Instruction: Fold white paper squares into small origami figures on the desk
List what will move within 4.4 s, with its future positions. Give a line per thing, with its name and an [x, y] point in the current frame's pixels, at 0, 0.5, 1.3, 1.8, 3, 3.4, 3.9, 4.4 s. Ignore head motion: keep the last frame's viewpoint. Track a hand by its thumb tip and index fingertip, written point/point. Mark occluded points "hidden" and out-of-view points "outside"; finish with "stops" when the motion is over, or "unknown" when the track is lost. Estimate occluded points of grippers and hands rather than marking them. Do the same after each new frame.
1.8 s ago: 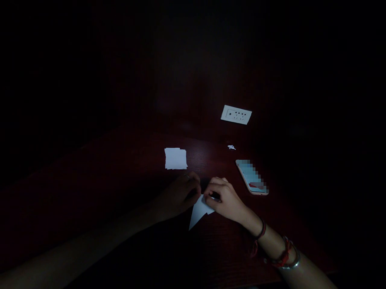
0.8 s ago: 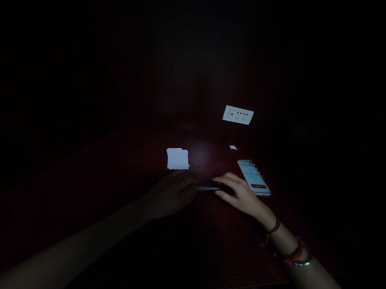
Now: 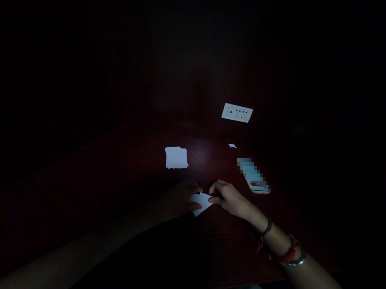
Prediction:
folded white paper sheet: [201, 203] [199, 207] [198, 207] [197, 207] stops
left hand: [201, 207]/[205, 193] [201, 212]/[200, 199] [198, 196]/[201, 198] [195, 199]/[201, 200] [192, 202]/[199, 202] [188, 204]/[195, 204] [192, 202]/[194, 204] [191, 202]/[195, 204]
right hand: [211, 200]/[210, 195] [212, 201]/[210, 198] [210, 196]/[205, 199] [210, 201]/[208, 202] [215, 205]/[201, 200] [222, 204]/[214, 204] [215, 203]/[206, 203] [220, 199]/[215, 201]

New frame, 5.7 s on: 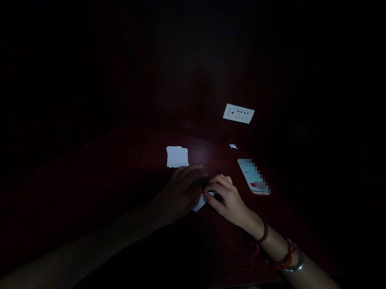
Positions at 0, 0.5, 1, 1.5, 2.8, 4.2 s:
folded white paper sheet: [201, 201] [194, 192] [197, 196] [201, 191] [207, 201] [207, 200]
left hand: [199, 191]/[203, 193] [189, 188]/[192, 189] [193, 187]/[199, 188] [198, 201]/[203, 196] [201, 216]/[209, 205] [201, 215]/[209, 204]
right hand: [207, 195]/[204, 194] [225, 186]/[225, 189] [208, 200]/[204, 190] [214, 192]/[209, 192] [211, 193]/[211, 196] [214, 194]/[214, 197]

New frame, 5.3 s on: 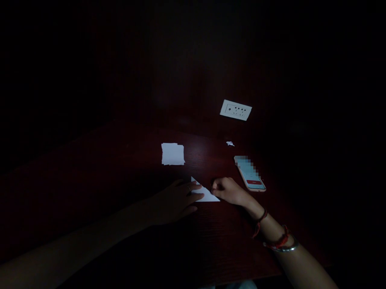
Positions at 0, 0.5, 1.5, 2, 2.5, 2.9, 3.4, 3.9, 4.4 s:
folded white paper sheet: [201, 193] [200, 191] [198, 191] [201, 190] [205, 184] [205, 184] [205, 184] [195, 191] [196, 183]
thin white paper strip: hidden [213, 187] [215, 186] [217, 180] [253, 180] [271, 177] hidden hidden hidden
left hand: [195, 209]/[204, 197] [193, 207]/[204, 199] [191, 206]/[203, 198] [191, 205]/[203, 195] [232, 183]/[241, 167] [266, 177]/[268, 168] [229, 166]/[233, 158] [183, 196]/[191, 184] [186, 185]/[193, 174]
right hand: [213, 192]/[214, 194] [216, 193]/[216, 196] [220, 196]/[220, 198] [222, 189]/[223, 190] [258, 183]/[254, 182] [278, 182]/[274, 183] [255, 178]/[251, 178] [205, 194]/[198, 187] [208, 181]/[203, 178]

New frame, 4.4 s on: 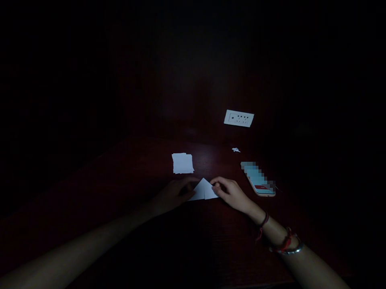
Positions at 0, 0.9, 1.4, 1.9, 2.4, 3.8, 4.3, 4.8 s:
folded white paper sheet: [204, 190] [202, 194] [206, 191] [204, 190] [203, 191] [209, 201] [211, 201] [209, 197]
left hand: [196, 192]/[201, 182] [196, 208]/[202, 195] [194, 198]/[201, 192] [190, 194]/[197, 188] [190, 196]/[197, 191] [197, 214]/[209, 203] [199, 213]/[207, 200] [199, 216]/[206, 203]
right hand: [215, 188]/[211, 186] [211, 200]/[205, 193] [216, 190]/[209, 184] [215, 196]/[210, 188] [213, 197]/[208, 187] [217, 192]/[216, 180] [213, 192]/[209, 189] [213, 194]/[205, 193]

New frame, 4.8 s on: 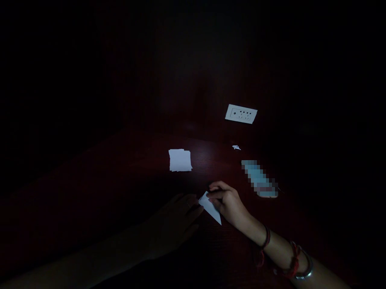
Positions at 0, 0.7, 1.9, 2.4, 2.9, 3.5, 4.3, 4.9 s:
left hand: [197, 225]/[206, 210] [196, 221]/[206, 208] [195, 221]/[205, 210] [193, 222]/[204, 210] [194, 221]/[205, 209] [194, 217]/[206, 206] [197, 215]/[210, 203] [195, 215]/[209, 203]
right hand: [213, 199]/[205, 198] [214, 201]/[203, 201] [214, 202]/[208, 206] [214, 202]/[209, 207] [215, 204]/[210, 206] [216, 205]/[209, 208] [216, 204]/[209, 206] [214, 204]/[207, 203]

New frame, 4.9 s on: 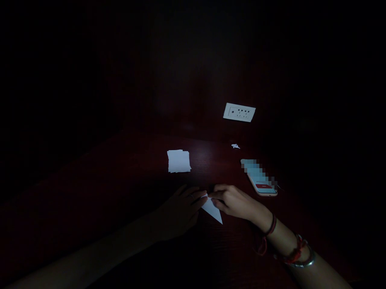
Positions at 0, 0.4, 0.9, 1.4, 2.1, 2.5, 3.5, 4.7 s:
folded white paper sheet: [212, 208] [211, 208] [210, 207] [211, 207] [210, 210] [208, 204] [204, 198] [205, 202]
left hand: [196, 214]/[209, 200] [196, 212]/[209, 199] [196, 211]/[210, 199] [195, 211]/[208, 198] [199, 199]/[201, 200] [199, 197]/[205, 198] [194, 195]/[193, 199] [193, 211]/[206, 203]
right hand: [215, 201]/[208, 200] [218, 202]/[213, 203] [221, 202]/[215, 205] [214, 198]/[211, 194] [210, 204]/[210, 200] [209, 197]/[206, 199] [211, 195]/[208, 186] [213, 202]/[207, 206]

